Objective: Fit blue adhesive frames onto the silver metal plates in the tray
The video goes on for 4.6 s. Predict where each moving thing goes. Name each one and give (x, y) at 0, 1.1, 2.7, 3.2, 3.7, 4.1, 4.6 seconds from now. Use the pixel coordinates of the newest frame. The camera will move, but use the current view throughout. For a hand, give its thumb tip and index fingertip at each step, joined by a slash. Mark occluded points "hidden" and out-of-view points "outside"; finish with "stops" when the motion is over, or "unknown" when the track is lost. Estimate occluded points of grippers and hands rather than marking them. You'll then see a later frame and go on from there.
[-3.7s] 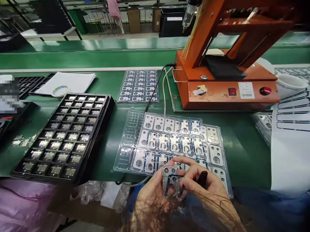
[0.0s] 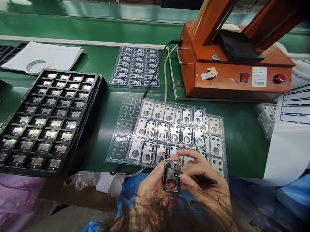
black tweezers: (200, 179) (199, 189) hidden hidden hidden hidden hidden
left hand: (165, 162)/(172, 159) (165, 162)/(176, 158) (167, 163)/(180, 161) (165, 161)/(177, 159) (166, 163)/(177, 160) stops
right hand: (179, 175)/(179, 181) (185, 187)/(182, 191) unknown

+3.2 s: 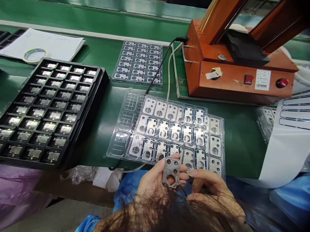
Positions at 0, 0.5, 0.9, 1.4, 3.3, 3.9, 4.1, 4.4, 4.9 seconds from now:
silver metal plate: (171, 172) (172, 174) (175, 177) (174, 176) (179, 177) (178, 168) (179, 167) (178, 167) (183, 175)
left hand: (165, 158)/(177, 156) (166, 160)/(178, 158) (169, 163)/(177, 160) (168, 164)/(177, 160) (181, 182)/(182, 174) (181, 176)/(182, 177) (182, 174)/(182, 176) (182, 174)/(182, 173) unknown

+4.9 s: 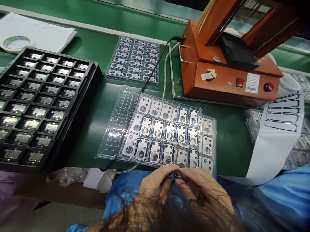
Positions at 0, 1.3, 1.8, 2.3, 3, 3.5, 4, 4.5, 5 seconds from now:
right hand: (179, 178)/(177, 172) (182, 182)/(179, 182) (182, 184)/(183, 183) (182, 178)/(181, 182) (182, 179)/(184, 184) (184, 185)/(183, 189) (185, 178)/(185, 182) (184, 178)/(183, 181) (183, 175)/(184, 179)

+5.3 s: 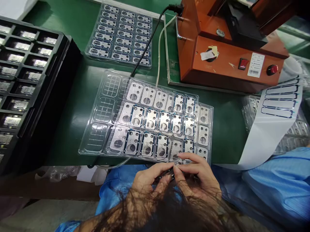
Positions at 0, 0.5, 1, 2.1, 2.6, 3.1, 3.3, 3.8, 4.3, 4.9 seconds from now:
silver metal plate: (171, 173) (170, 174) (171, 173) (170, 172) (170, 173) (169, 171) (169, 172) (171, 173) (171, 175) (175, 194)
left hand: (172, 174)/(176, 164) (169, 172)/(175, 166) (176, 175)/(181, 167) (167, 169)/(171, 169) (168, 171)/(170, 173) (165, 171)/(170, 168) (167, 173)/(170, 170) (167, 175)/(172, 176) (172, 181)/(172, 182) (175, 180)/(169, 179)
right hand: (176, 167)/(176, 172) (176, 168)/(176, 172) (177, 169)/(177, 170) (179, 179)/(176, 173) (180, 170)/(178, 173) (180, 181)/(175, 179) (180, 173)/(178, 176) (177, 171)/(178, 176) (174, 171)/(178, 179) (177, 170)/(181, 180)

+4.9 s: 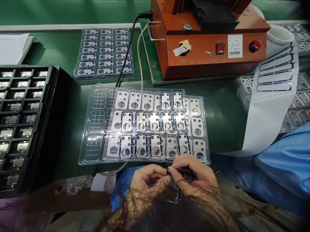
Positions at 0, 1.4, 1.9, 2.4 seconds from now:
left hand: (170, 176)/(168, 177) (160, 173)/(162, 173) unknown

